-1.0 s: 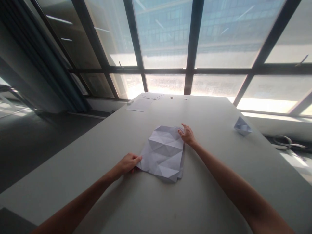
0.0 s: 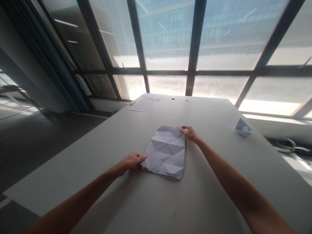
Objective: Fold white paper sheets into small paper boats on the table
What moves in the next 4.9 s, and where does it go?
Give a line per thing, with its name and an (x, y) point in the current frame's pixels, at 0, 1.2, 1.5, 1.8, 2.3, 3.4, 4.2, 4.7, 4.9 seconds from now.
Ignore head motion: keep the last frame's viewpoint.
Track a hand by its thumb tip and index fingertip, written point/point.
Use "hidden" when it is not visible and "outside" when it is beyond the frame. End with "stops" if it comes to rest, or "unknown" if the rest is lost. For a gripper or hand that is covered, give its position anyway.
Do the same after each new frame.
left hand: (150, 156)/(142, 167) (172, 132)/(173, 127) (175, 129)/(176, 129) (174, 132)/(175, 129) (172, 131)/(174, 126) (140, 165)/(144, 144) (143, 152)/(147, 140) (209, 136)/(211, 135) (208, 134)/(210, 136)
right hand: (181, 131)/(181, 128) (152, 177)/(154, 157) (155, 169)/(155, 156) (151, 167)/(152, 159) (157, 160)/(160, 147) (162, 180)/(162, 157) (177, 165)/(173, 154) (244, 132)/(248, 127) (246, 134)/(248, 133)

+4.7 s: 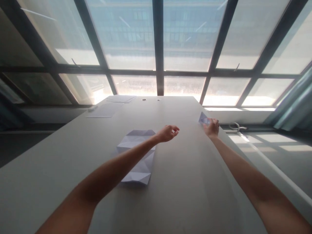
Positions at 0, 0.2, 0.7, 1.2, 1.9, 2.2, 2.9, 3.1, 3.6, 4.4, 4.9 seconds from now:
white paper boat / creased sheet: (205, 120) (205, 121) (177, 132) (171, 145) (174, 147) (174, 145) (173, 142) (174, 142) (177, 144) (179, 135) (177, 131)
left hand: (177, 133)/(179, 131) (178, 132)/(180, 133) (165, 130)/(167, 132) (171, 139)/(172, 138) (169, 134)/(169, 134) (167, 132)/(168, 131) (173, 139)/(173, 137) (173, 138)/(173, 137) (176, 140)/(176, 140) (170, 133)/(170, 132) (163, 129)/(163, 129)
right hand: (205, 124)/(207, 120) (207, 125)/(208, 124) (181, 141)/(180, 141) (176, 139)/(175, 133) (178, 139)/(176, 144) (182, 137)/(181, 143) (184, 137)/(184, 133) (184, 138)/(181, 136) (185, 134)/(184, 137) (196, 131)/(196, 130) (193, 133)/(192, 134)

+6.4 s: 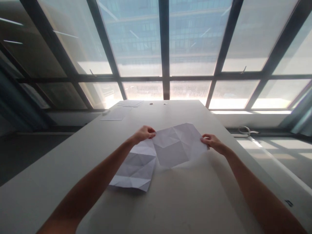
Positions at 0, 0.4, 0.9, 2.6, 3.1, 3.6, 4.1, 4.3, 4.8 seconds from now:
stack of creased white paper sheets: (136, 166) (136, 166) (136, 166) (137, 167) (138, 142) (138, 141) (140, 159) (136, 162) (134, 166)
white paper boat / creased sheet: (178, 145) (152, 148) (143, 158) (136, 159) (140, 142) (142, 141) (142, 156) (141, 158) (141, 160)
left hand: (157, 136)/(156, 135) (145, 122)/(144, 119) (139, 136)/(141, 133) (136, 153)/(126, 139) (140, 136)/(138, 130) (140, 135)/(137, 127) (140, 142)/(135, 133) (151, 158)/(154, 147) (155, 166)/(157, 153)
right hand: (201, 140)/(200, 140) (172, 165)/(172, 167) (163, 166)/(166, 172) unknown

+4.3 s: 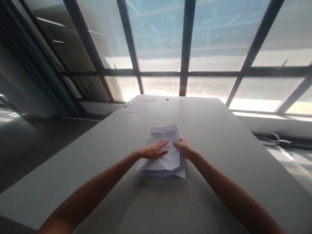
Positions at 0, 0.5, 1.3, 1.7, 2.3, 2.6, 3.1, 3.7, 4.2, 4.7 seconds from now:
white paper boat / creased sheet: (163, 150) (163, 153) (164, 154) (165, 156) (163, 156) (162, 158) (161, 154) stops
left hand: (167, 151)/(169, 141) (170, 160)/(172, 148) (173, 161)/(175, 150) (173, 167)/(175, 152) (156, 143)/(155, 134) (153, 141)/(154, 131) (159, 141)/(160, 134) (175, 139)/(175, 133) (170, 134)/(170, 128) (173, 132)/(173, 128)
right hand: (172, 143)/(171, 140) (182, 145)/(182, 139) (181, 166)/(180, 161) (183, 149)/(185, 144) (170, 153)/(170, 145) (169, 156)/(167, 147) (159, 183)/(157, 164) (147, 185)/(147, 164) (141, 192)/(144, 168) (176, 165)/(172, 160)

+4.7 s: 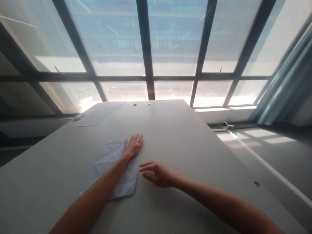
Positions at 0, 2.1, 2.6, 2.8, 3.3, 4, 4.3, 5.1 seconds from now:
stack of creased white paper sheets: (115, 168) (115, 168) (115, 168) (115, 168) (115, 168) (112, 172) (100, 181) (83, 191)
white paper boat / creased sheet: (115, 167) (115, 167) (113, 169) (113, 169) (120, 168) (167, 152) (169, 153) (161, 158)
right hand: (144, 176)/(139, 173) (170, 148)/(170, 142) (170, 148)/(171, 142) (171, 148)/(171, 142) (153, 160)/(147, 156) (179, 142)/(180, 145) (179, 139)/(180, 137) (162, 153)/(160, 146)

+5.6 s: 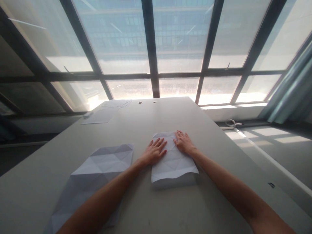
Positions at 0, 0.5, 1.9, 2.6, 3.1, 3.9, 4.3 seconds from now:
right hand: (175, 140)/(175, 132) (170, 159)/(168, 147) (174, 151)/(171, 141) (177, 149)/(178, 141) (173, 154)/(171, 144) (180, 146)/(182, 139) (175, 150)/(172, 141)

